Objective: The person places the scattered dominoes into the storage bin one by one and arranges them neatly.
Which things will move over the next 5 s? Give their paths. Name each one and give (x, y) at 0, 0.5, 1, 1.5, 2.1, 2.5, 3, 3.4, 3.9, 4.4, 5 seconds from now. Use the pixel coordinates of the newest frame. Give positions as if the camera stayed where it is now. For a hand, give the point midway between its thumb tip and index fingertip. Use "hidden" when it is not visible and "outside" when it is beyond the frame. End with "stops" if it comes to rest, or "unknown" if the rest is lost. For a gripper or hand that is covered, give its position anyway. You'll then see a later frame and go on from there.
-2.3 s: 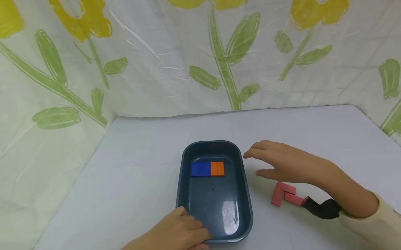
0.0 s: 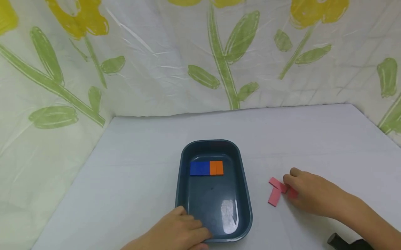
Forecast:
pink domino: (293, 193) (291, 191) (289, 186) (263, 179) (225, 187) (215, 199) (206, 202) (203, 196) (193, 186) (193, 183) (193, 183)
right hand: (287, 194) (285, 195) (282, 194) (258, 185) (220, 191) (211, 198) (201, 206) (206, 220) (201, 212) (200, 210) (216, 201)

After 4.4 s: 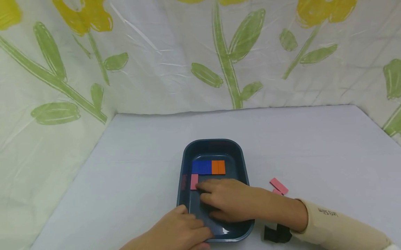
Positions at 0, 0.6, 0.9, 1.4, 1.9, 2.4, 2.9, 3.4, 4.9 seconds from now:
pink domino: (277, 192) (277, 192) (277, 192) (277, 192) (276, 199) (275, 200) (275, 202) (270, 194) (211, 206)
right hand: (201, 209) (217, 201) (242, 184) (269, 191) (266, 204) (268, 204) (269, 206) (265, 199) (202, 205)

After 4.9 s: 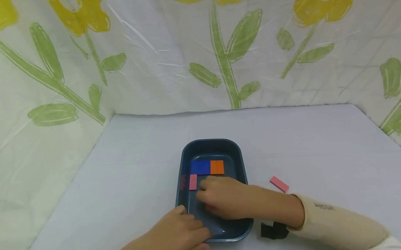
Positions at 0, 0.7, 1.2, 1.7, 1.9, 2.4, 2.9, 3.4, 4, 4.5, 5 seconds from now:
pink domino: (209, 206) (204, 200) (202, 198) (200, 186) (200, 184) stops
right hand: (200, 205) (204, 222) (203, 223) (201, 210) (201, 207) (201, 206) (201, 206) (210, 204) (265, 185) (280, 193) (274, 189)

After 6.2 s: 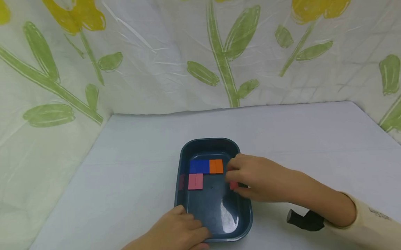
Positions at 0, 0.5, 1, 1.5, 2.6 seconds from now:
pink domino: (234, 185) (219, 195) (210, 196) (208, 192) (206, 181)
right hand: (231, 189) (215, 195) (205, 197) (211, 218) (208, 211)

